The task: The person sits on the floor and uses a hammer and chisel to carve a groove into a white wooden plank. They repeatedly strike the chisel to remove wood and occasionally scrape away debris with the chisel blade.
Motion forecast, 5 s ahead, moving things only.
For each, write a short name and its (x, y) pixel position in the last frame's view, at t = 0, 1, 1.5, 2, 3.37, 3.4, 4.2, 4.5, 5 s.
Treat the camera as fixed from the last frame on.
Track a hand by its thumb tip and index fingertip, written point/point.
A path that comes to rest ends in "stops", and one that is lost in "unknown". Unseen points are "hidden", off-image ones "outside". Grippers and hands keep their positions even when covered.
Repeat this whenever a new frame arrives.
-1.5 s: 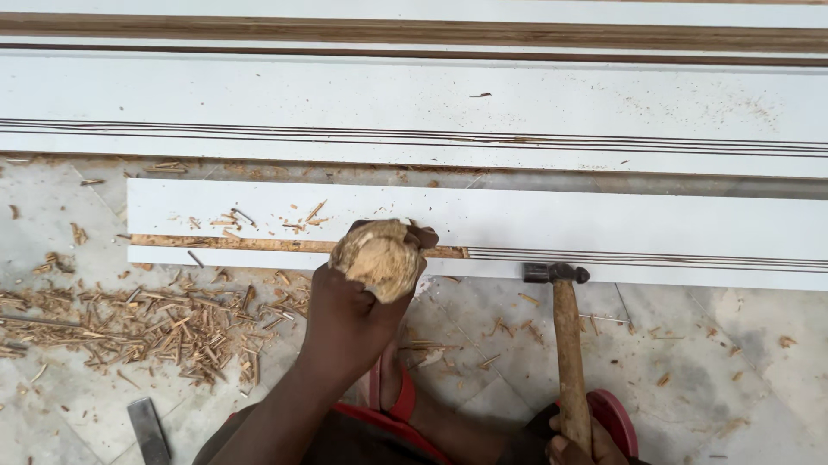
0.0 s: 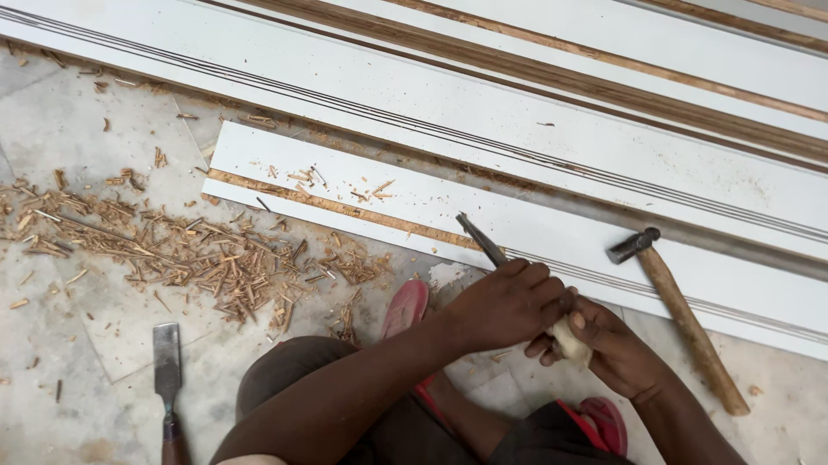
narrow chisel with green band: (520, 284) (562, 279) (542, 272) (507, 260) (457, 252) (471, 259) (441, 243) (429, 250) (462, 252)
left hand: (543, 320)/(562, 302) (323, 239)/(352, 160) (316, 243)/(343, 164) (316, 245)/(341, 166) (321, 248)/(333, 162) (320, 248)/(333, 161) (307, 242)/(329, 158) (307, 248)/(321, 160) (307, 246)/(321, 159)
right hand: (576, 312)/(544, 314) (569, 292)/(558, 273) (544, 283)/(533, 265) (518, 275)/(507, 265) (463, 266)/(456, 253) (476, 269)/(469, 255) (458, 258)/(435, 243) (458, 259)/(432, 244) (472, 264)/(450, 248)

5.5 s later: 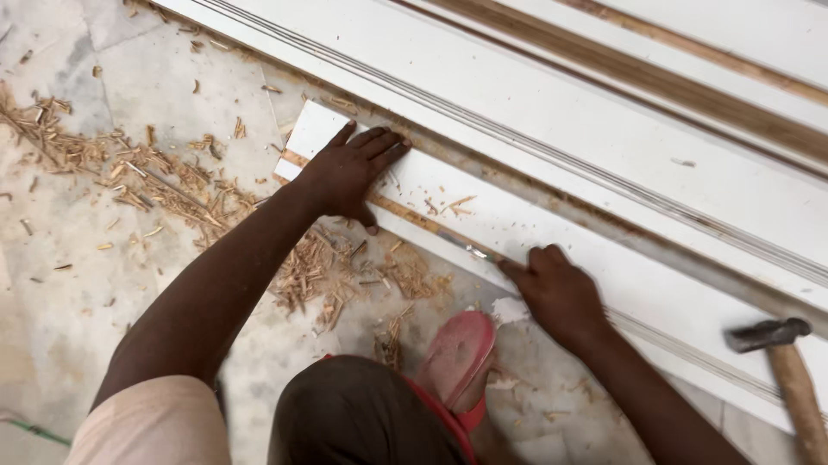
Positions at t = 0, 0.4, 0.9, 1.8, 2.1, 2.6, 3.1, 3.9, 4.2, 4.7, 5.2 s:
narrow chisel with green band: (507, 265) (532, 270) (498, 244) (467, 234) (539, 266) (533, 257) (492, 243) (519, 256) (581, 285) (570, 287) (487, 258)
left hand: (369, 235)/(403, 138) (369, 228)/(402, 131) (369, 233)/(401, 135) (331, 202)/(330, 97) (314, 201)/(331, 103) (326, 198)/(315, 89) (329, 200)/(317, 97) (315, 199)/(320, 90) (314, 201)/(322, 94) (313, 202)/(322, 97) (315, 210)/(321, 107)
right hand: (530, 283)/(509, 261) (545, 289)/(523, 264) (517, 274)/(495, 249) (494, 253)/(470, 230) (546, 284)/(517, 254) (543, 275)/(517, 247) (504, 259)/(480, 234) (535, 283)/(519, 252) (597, 305)/(577, 281) (577, 306)/(555, 283) (524, 280)/(501, 260)

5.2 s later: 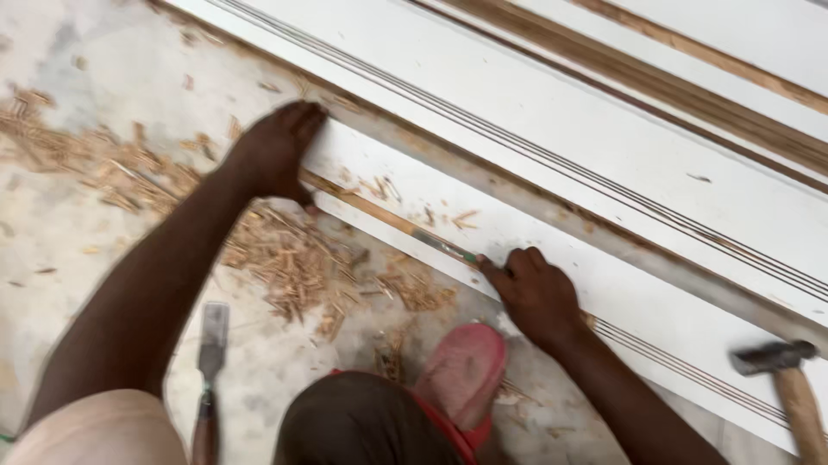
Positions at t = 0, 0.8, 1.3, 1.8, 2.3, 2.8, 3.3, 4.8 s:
narrow chisel with green band: (484, 264) (432, 226) (443, 229) (476, 254) (431, 226) (407, 214) (437, 229) (452, 241)
left hand: (308, 209)/(316, 101) (332, 218)/(337, 107) (330, 217)/(337, 109) (327, 218)/(333, 108) (329, 217)/(336, 108) (331, 218)/(337, 110) (326, 211)/(330, 104) (325, 210)/(333, 102)
right hand: (521, 288)/(498, 266) (451, 247)/(440, 231) (462, 252)/(443, 232) (483, 269)/(463, 245) (450, 240)/(458, 240) (431, 237)/(414, 215) (463, 253)/(441, 229) (475, 265)/(454, 240)

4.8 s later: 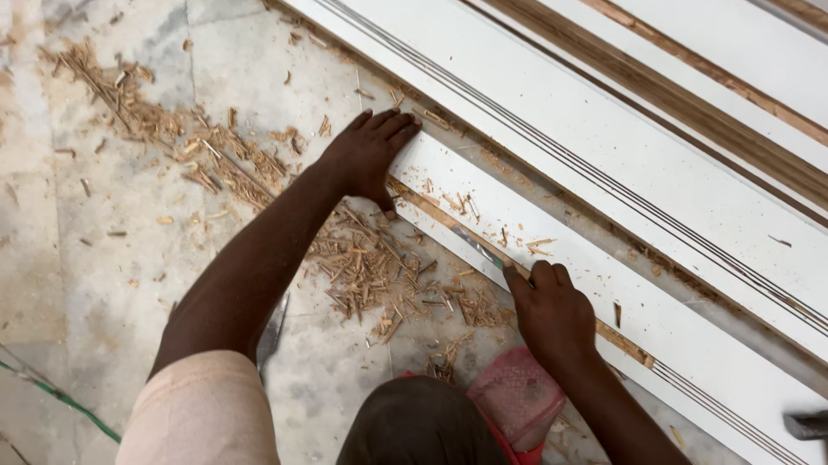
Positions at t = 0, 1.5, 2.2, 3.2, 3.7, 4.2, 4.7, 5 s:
narrow chisel with green band: (508, 270) (499, 260) (500, 259) (509, 259) (514, 267) (503, 256) (471, 245) (501, 261)
right hand: (529, 297)/(511, 269) (519, 285)/(501, 257) (519, 283)/(503, 257) (525, 282)/(507, 255) (529, 289)/(513, 264) (520, 280)/(501, 252) (499, 267)/(484, 245) (520, 286)/(504, 261)

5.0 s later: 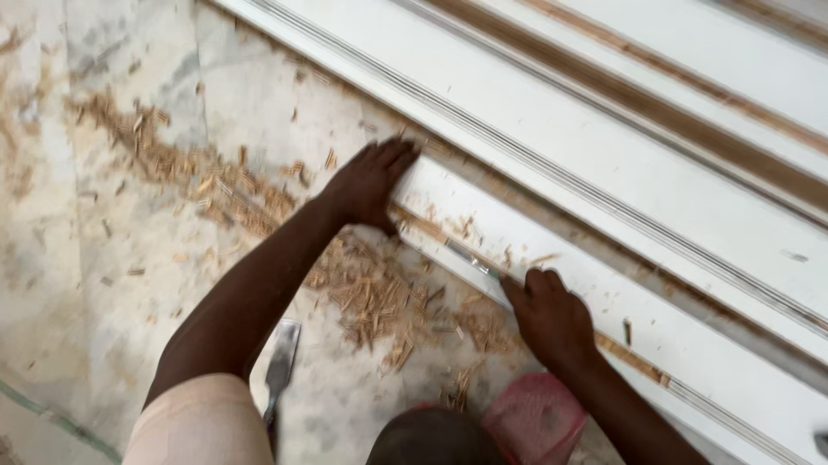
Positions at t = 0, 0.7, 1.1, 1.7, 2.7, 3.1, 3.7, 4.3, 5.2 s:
narrow chisel with green band: (507, 280) (479, 257) (451, 237) (461, 241) (720, 432) (731, 424) (670, 366) (672, 364) (720, 403)
left hand: (395, 240)/(416, 144) (399, 242)/(417, 147) (399, 245)/(421, 148) (384, 227)/(365, 196) (533, 235)/(537, 203) (541, 229)/(547, 197) (541, 232)/(546, 200) (537, 233)/(541, 199) (529, 232)/(537, 199)
right hand: (528, 305)/(510, 280) (496, 281)/(483, 262) (470, 262)/(455, 238) (477, 265)/(462, 242) (731, 463)/(712, 422) (737, 451)/(715, 414) (699, 408)/(670, 370) (708, 417)/(682, 377) (753, 441)/(718, 397)

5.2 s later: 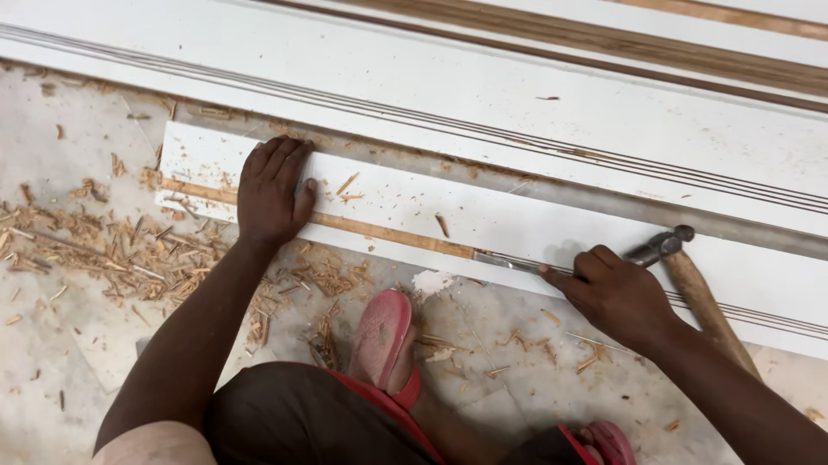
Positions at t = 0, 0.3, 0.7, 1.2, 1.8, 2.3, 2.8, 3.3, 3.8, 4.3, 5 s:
narrow chisel with green band: (547, 270) (499, 265) (443, 252) (412, 243) (468, 259) (417, 247) (438, 250) (403, 242) (463, 253) (520, 259) (505, 235)
left hand: (311, 181)/(306, 144) (310, 179)/(307, 143) (310, 179)/(305, 145) (311, 184)/(304, 147) (314, 183)/(299, 145) (316, 185)/(299, 146) (316, 184)/(298, 145) (316, 185)/(296, 146) (319, 182)/(301, 144) (324, 172)/(307, 138) (334, 161)/(317, 130)
right hand: (582, 292)/(542, 265) (536, 280)/(501, 262) (485, 278)/(455, 257) (457, 265)/(420, 241) (493, 278)/(457, 252) (455, 267)/(423, 244) (456, 262)/(420, 238) (437, 260)/(409, 239) (490, 272)/(467, 251) (557, 283)/(525, 259) (526, 259)/(500, 235)

